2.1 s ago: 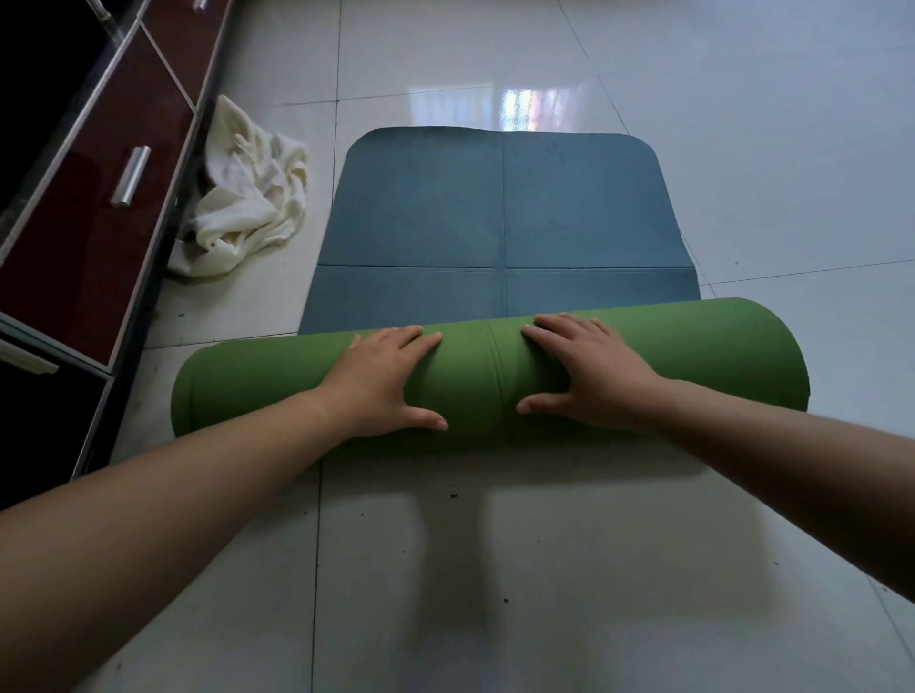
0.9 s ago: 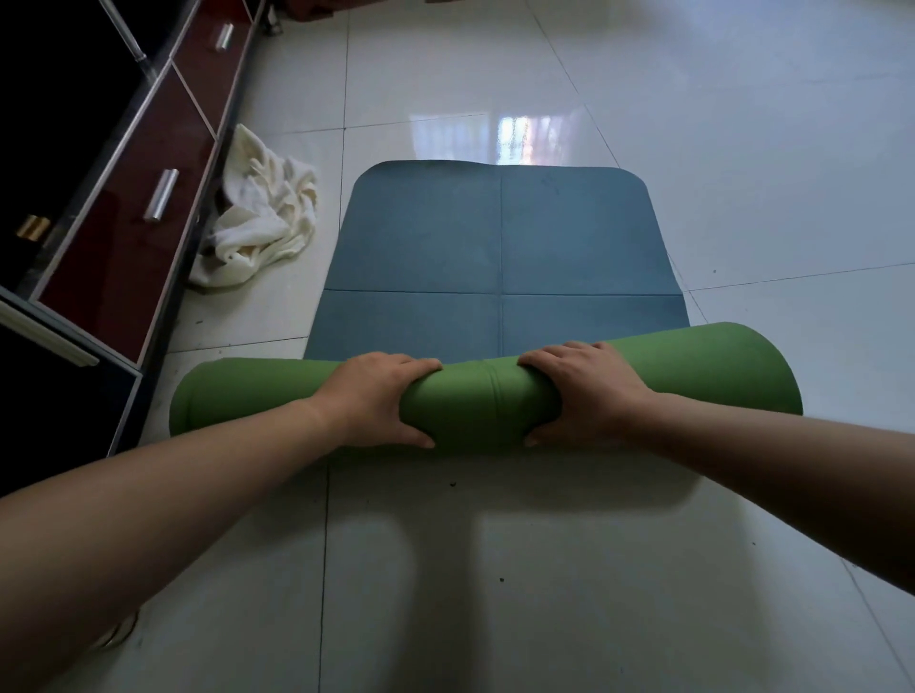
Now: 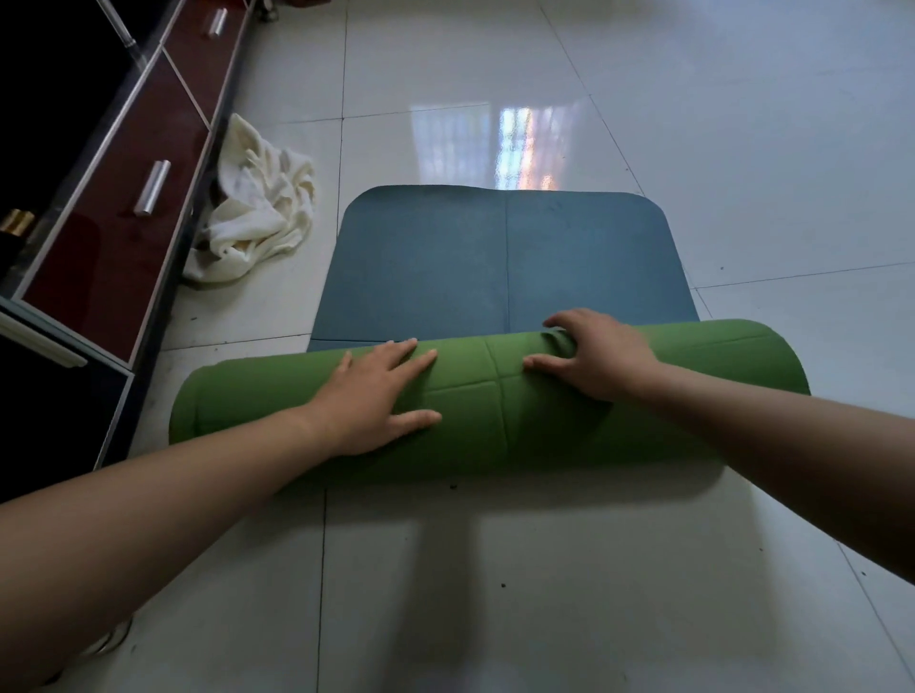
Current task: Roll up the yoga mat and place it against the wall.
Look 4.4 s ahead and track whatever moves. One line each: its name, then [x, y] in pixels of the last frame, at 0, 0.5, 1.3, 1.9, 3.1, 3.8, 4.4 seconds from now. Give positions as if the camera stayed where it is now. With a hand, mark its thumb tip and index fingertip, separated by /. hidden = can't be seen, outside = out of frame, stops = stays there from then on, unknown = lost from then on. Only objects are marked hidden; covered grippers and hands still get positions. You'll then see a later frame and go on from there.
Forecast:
green and blue yoga mat: [495, 386] [493, 360] [492, 354] [493, 360] [502, 418] [499, 369] [498, 365]
left hand: [437, 415]/[434, 346] [441, 364]/[438, 321] [452, 420]/[442, 327] [438, 427]/[445, 340] [445, 453]/[449, 366] [449, 391]/[449, 316] [443, 429]/[448, 325]
right hand: [520, 361]/[543, 319] [497, 368]/[509, 312] [517, 418]/[511, 323] [534, 422]/[515, 345] [535, 417]/[537, 347] [513, 398]/[516, 312] [532, 433]/[519, 322]

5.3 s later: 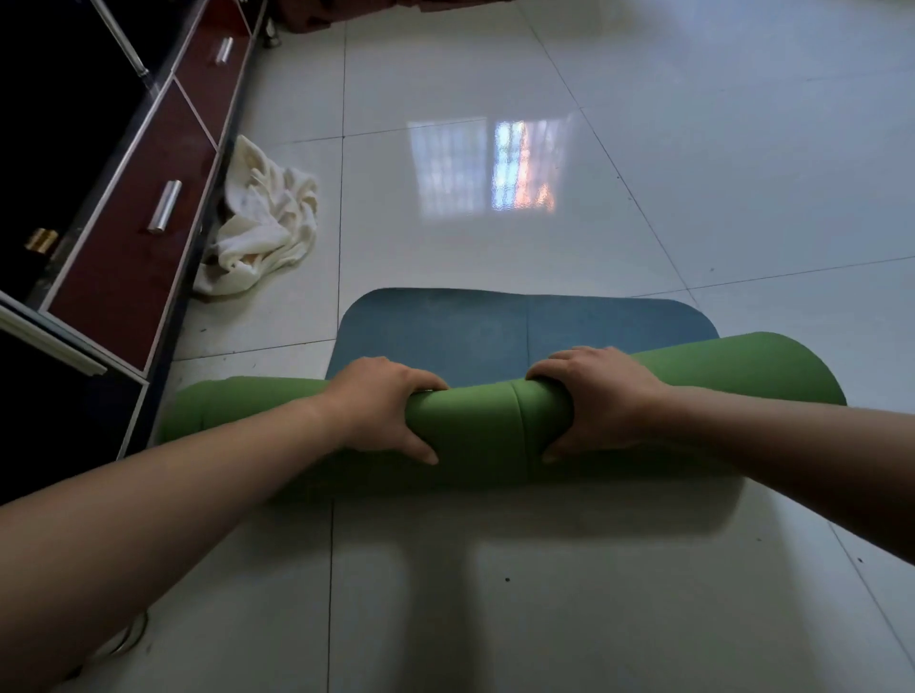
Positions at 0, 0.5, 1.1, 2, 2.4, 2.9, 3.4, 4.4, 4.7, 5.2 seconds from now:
green and blue yoga mat: [506, 423] [504, 420] [499, 387] [485, 349] [486, 361] [501, 405] [497, 366] [472, 380] [472, 373] [481, 229]
left hand: [441, 457]/[450, 385] [445, 415]/[454, 364] [456, 385]/[460, 338] [455, 401]/[454, 310] [457, 406]/[455, 330] [452, 447]/[459, 366] [419, 380]/[417, 318] [269, 407]/[199, 363] [262, 405]/[192, 381] [344, 136]/[233, 21]
right hand: [540, 458]/[522, 378] [531, 382]/[545, 322] [506, 402]/[510, 322] [508, 397]/[497, 297] [517, 410]/[495, 321] [525, 448]/[501, 363] [500, 376]/[503, 305] [334, 421]/[341, 325] [334, 420]/[341, 323] [449, 238]/[487, 124]

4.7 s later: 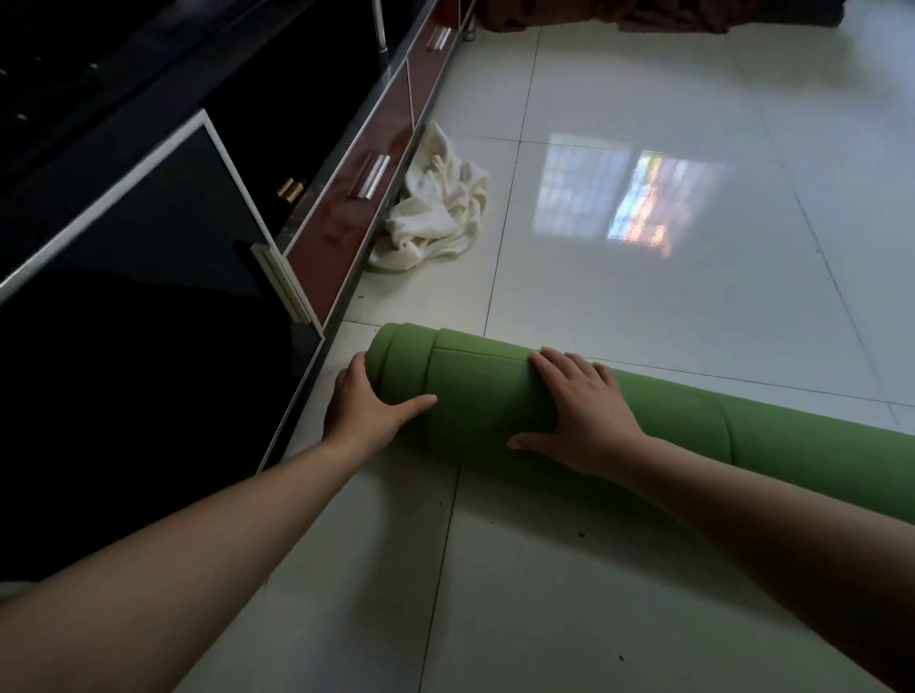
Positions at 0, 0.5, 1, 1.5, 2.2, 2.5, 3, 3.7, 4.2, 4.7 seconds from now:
green and blue yoga mat: [665, 436] [668, 369] outside outside outside outside outside outside outside hidden
left hand: [433, 397]/[369, 351] [689, 176]/[605, 37] unknown
right hand: [505, 436]/[530, 340] [752, 306]/[822, 191] unknown

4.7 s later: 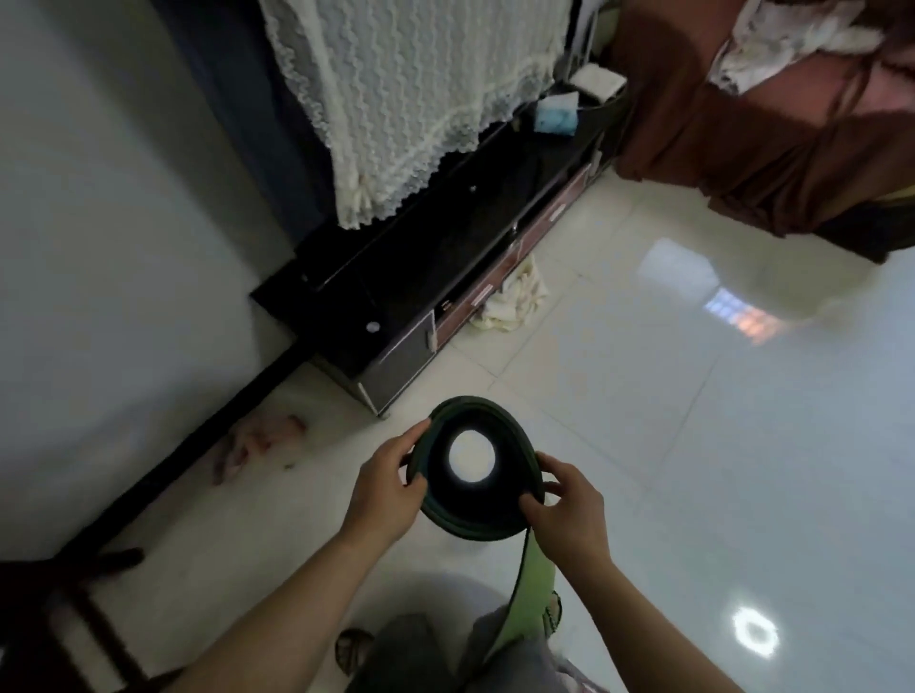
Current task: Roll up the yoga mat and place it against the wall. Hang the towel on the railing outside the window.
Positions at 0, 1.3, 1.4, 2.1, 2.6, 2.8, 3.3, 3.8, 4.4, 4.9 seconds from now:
green and blue yoga mat: [476, 474] outside outside outside outside outside [242, 520] stops
left hand: [421, 470]/[429, 417] outside outside outside outside outside outside outside [373, 421]/[395, 377] [462, 289]/[479, 260]
right hand: [524, 502]/[527, 456] outside outside outside outside outside outside outside/[5, 375] [392, 460]/[443, 413] [478, 318]/[513, 285]

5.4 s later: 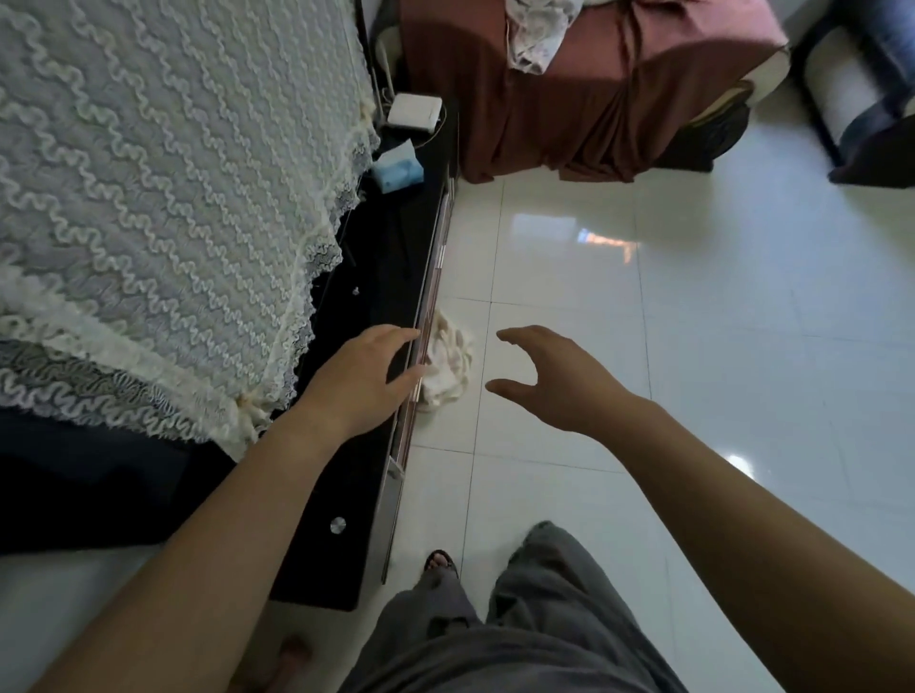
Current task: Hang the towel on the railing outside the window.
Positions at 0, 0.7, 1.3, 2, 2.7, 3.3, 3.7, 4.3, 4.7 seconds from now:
cream white towel: [446, 361] [446, 361] [446, 361] [446, 361] [449, 358] [509, 269] [607, 118] [626, 36] outside
left hand: [426, 363]/[419, 324] [468, 226]/[461, 216] [438, 279]/[433, 262] [448, 294]/[448, 276] [454, 347]/[452, 334] [491, 273]/[488, 260] [590, 114]/[582, 93] [603, 14]/outside outside
right hand: [488, 380]/[497, 327] [499, 238]/[499, 218] [457, 311]/[457, 296] [460, 334]/[462, 322] [455, 356]/[453, 351] [516, 274]/[514, 273] [617, 114]/[614, 113] [628, 22]/[626, 20] outside

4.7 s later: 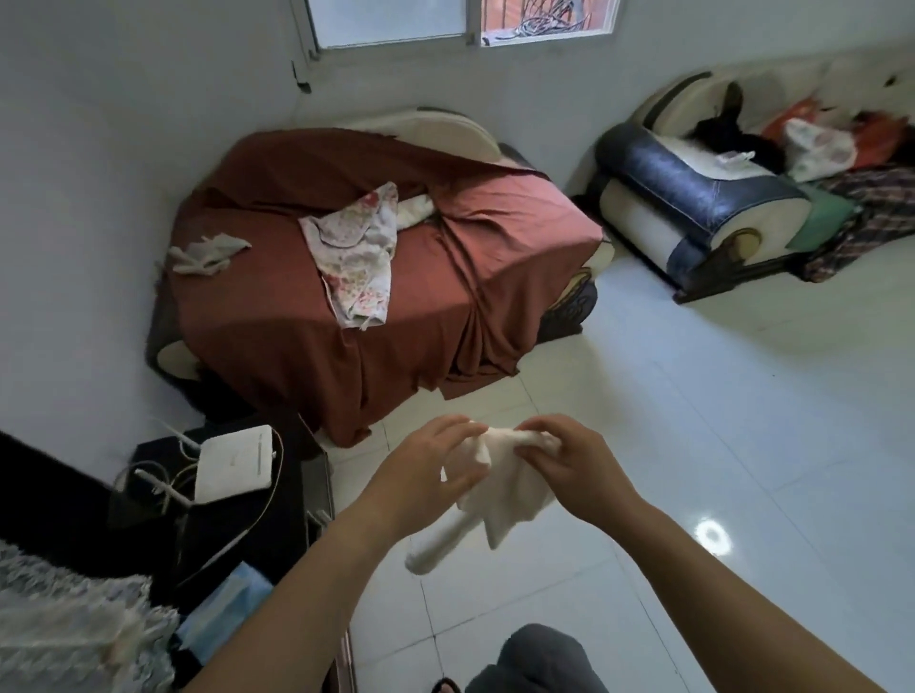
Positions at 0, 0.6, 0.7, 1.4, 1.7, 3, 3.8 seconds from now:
cream white towel: [497, 486] [620, 215] [645, 181] [654, 93] [666, 55] outside outside
left hand: [488, 465]/[489, 425] [562, 251]/[560, 251] [582, 225]/[580, 224] [622, 134]/[622, 128] [647, 100]/[648, 95] outside outside
right hand: [518, 444]/[515, 436] [610, 266]/[607, 265] [630, 240]/[628, 239] [665, 135]/[664, 134] [674, 100]/[673, 99] outside outside

